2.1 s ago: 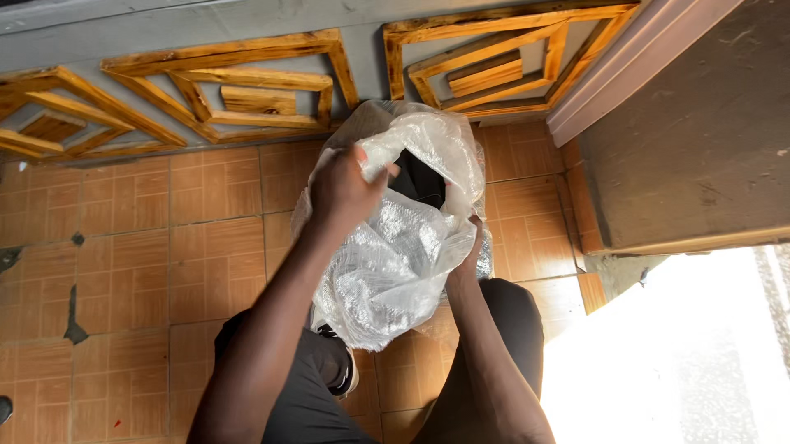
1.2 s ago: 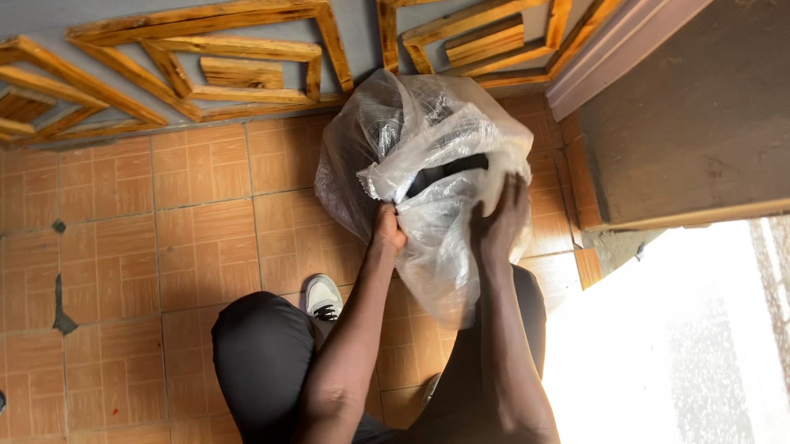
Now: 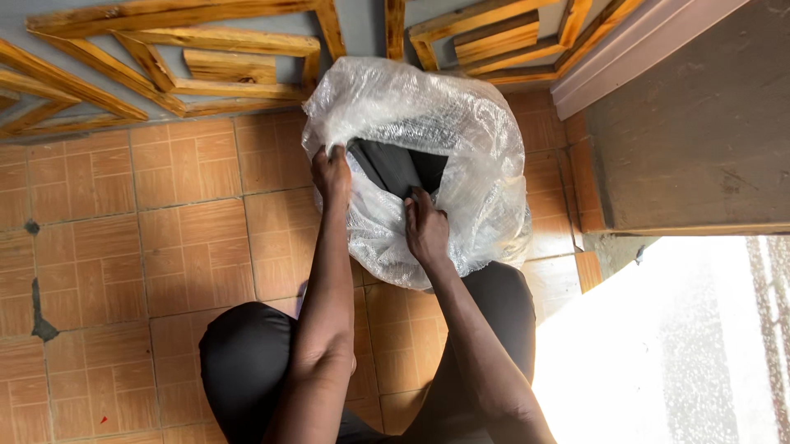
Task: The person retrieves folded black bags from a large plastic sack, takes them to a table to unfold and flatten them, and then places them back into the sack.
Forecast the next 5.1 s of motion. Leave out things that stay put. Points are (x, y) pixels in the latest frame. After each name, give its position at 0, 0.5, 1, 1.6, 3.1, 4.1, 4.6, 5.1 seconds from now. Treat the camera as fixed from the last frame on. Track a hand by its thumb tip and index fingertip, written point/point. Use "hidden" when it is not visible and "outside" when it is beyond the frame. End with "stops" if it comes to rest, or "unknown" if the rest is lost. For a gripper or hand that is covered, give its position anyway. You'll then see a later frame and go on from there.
large clear plastic sack: (420, 170) (444, 180) (442, 179) (448, 168) (442, 148) stops
bundle of black bags: (393, 168) (429, 190) (435, 195) (495, 195) hidden hidden hidden hidden
blue rubber band: hidden hidden hidden hidden (223, 192) outside outside outside
left hand: (338, 149)/(339, 151) (383, 167)/(389, 171) (378, 172)/(368, 184) (410, 182)/(411, 165) (200, 205)/(235, 187) outside outside outside
right hand: (407, 200)/(410, 190) (408, 202)/(463, 170) (392, 195)/(433, 176) (450, 192)/(485, 159) (99, 195)/(205, 96) outside outside outside

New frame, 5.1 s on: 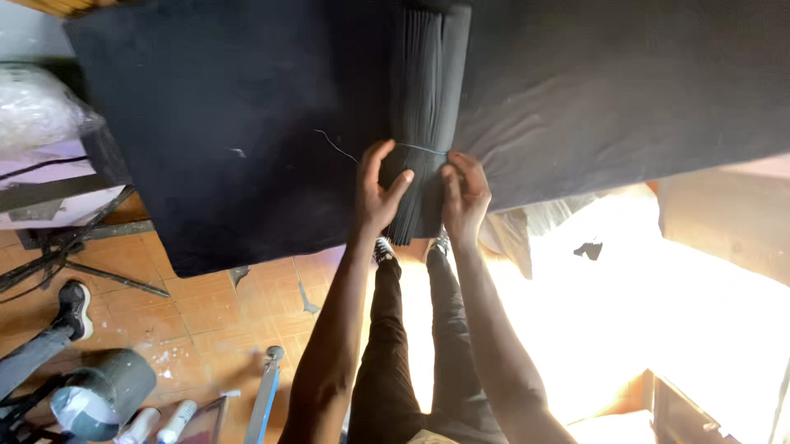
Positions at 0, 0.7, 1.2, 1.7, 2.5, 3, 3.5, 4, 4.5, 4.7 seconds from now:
bundle of black bags: (423, 123) (423, 116) (456, 137) (481, 132) (498, 107) (447, 92) (451, 100) (444, 100) (458, 115) (465, 114)
blue rubber band: (422, 148) (420, 176) (453, 164) (479, 160) (484, 163) (436, 133) (451, 135) (443, 156) (457, 175) (461, 189)
left hand: (412, 173)/(395, 142) (438, 182)/(391, 134) (435, 195)/(431, 153) (447, 170)/(444, 157) (484, 211)/(475, 215) (443, 184)/(407, 129) (452, 183)/(406, 116) (444, 182)/(406, 134) (468, 171)/(428, 144) (462, 173)/(435, 151)
right hand: (443, 167)/(449, 157) (439, 216)/(441, 215) (489, 189)/(482, 181) (485, 196)/(501, 178) (491, 179)/(501, 174) (456, 166)/(454, 150) (482, 153)/(477, 137) (461, 193)/(467, 206) (465, 193)/(465, 194) (476, 208)/(476, 192)

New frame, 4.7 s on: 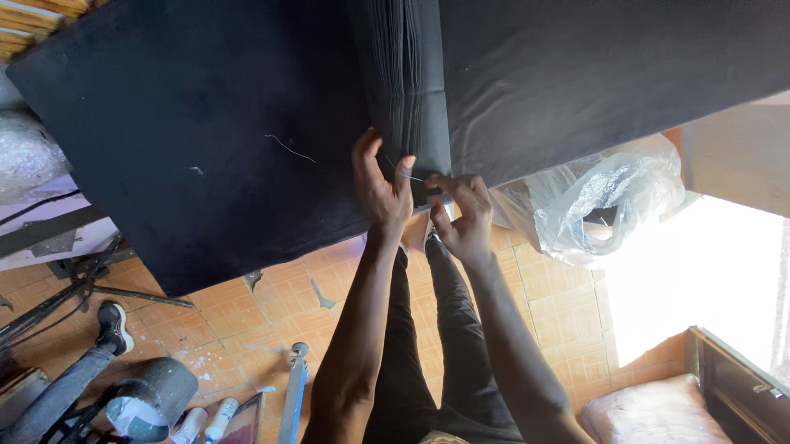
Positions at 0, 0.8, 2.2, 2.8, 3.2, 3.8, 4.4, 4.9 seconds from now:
bundle of black bags: (405, 89) (452, 94) (457, 83) (477, 68) (493, 77) (472, 85) (452, 75) (470, 63)
blue rubber band: (410, 175) (437, 199) (345, 173) (343, 163) stops
left hand: (412, 157)/(382, 135) (429, 206)/(407, 213) (351, 172)/(361, 164) (437, 149)/(409, 132) (471, 196)/(474, 167) (398, 160)/(357, 141) (391, 140)/(365, 145) (416, 117)/(387, 108)
right hand: (428, 194)/(427, 176) (457, 138)/(460, 138) (493, 133)/(486, 132) (468, 138)/(504, 128) (501, 162)/(520, 146) (498, 156)/(529, 150) (451, 146)/(466, 122) (448, 145)/(497, 97)

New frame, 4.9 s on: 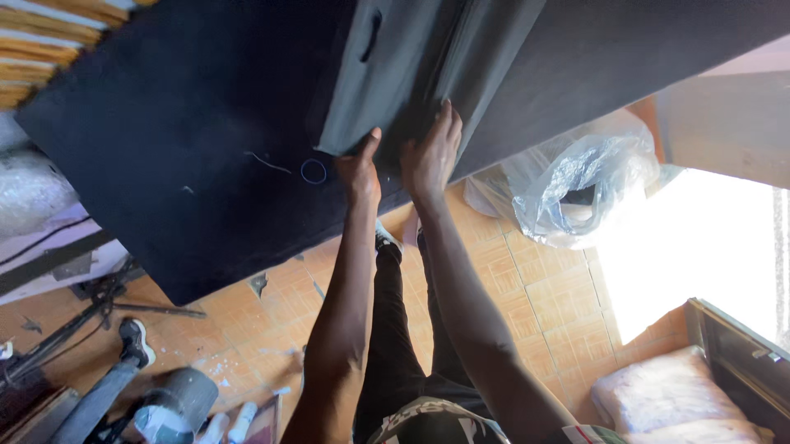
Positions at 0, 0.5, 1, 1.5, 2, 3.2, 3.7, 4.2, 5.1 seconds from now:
bundle of black bags: (420, 72) (452, 99) (443, 71) (429, 81) (429, 72) (511, 26) outside outside outside
left hand: (377, 124)/(352, 119) (353, 126)/(355, 124) (289, 114)/(298, 106) (316, 133)/(291, 133) (336, 122)/(314, 111) outside (431, 21)/(395, 39) (423, 20)/(397, 30) (403, 21)/outside
right hand: (410, 146)/(446, 100) (507, 196)/(510, 178) (514, 139)/(528, 129) (524, 152)/(501, 146) (486, 145)/(494, 138) (524, 116)/(517, 115) (630, 26)/(624, 44) outside outside

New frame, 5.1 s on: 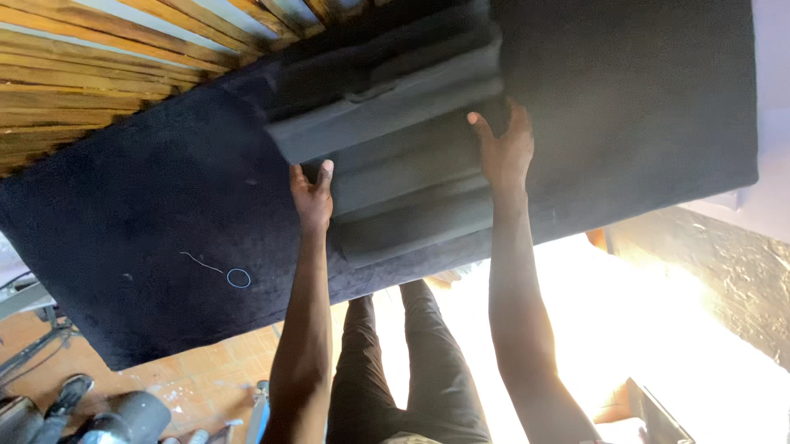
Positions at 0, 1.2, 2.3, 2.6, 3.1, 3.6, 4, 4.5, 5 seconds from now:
bundle of black bags: (397, 142) (422, 155) stops
bundle of black bags: (523, 279) (523, 279) (523, 279) (523, 279) (523, 279) (523, 279) (536, 277) (551, 290) (561, 330)
left hand: (330, 161)/(299, 141) (342, 232)/(316, 225) (508, 337)/(516, 330) (527, 321)/(532, 306) (533, 309)/(535, 294) (518, 298)/(517, 277) (522, 283)/(512, 270) (545, 307)/(527, 292) (510, 314)/(522, 313)
right hand: (469, 111)/(512, 103) (510, 220)/(541, 208) (513, 331)/(507, 317) (545, 299)/(555, 289) (535, 293)/(540, 276) (525, 291)/(556, 277) (528, 286)/(542, 280) (550, 294)/(553, 295) (561, 356)/(560, 364)

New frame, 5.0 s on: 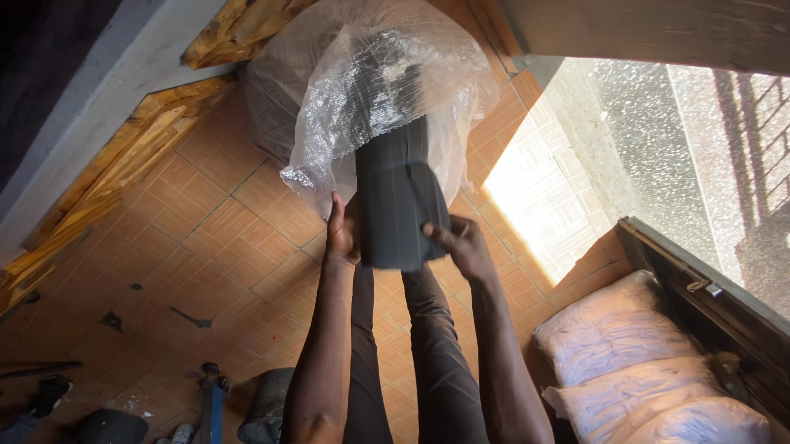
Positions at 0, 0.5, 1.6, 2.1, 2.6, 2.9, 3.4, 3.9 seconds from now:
bundle of black bags: (397, 183) (423, 294) outside outside outside outside outside outside
left hand: (339, 190)/(374, 183) (385, 294)/(381, 253) outside outside outside outside outside outside
right hand: (417, 227)/(429, 239) (481, 404)/(470, 319) outside outside outside outside outside outside

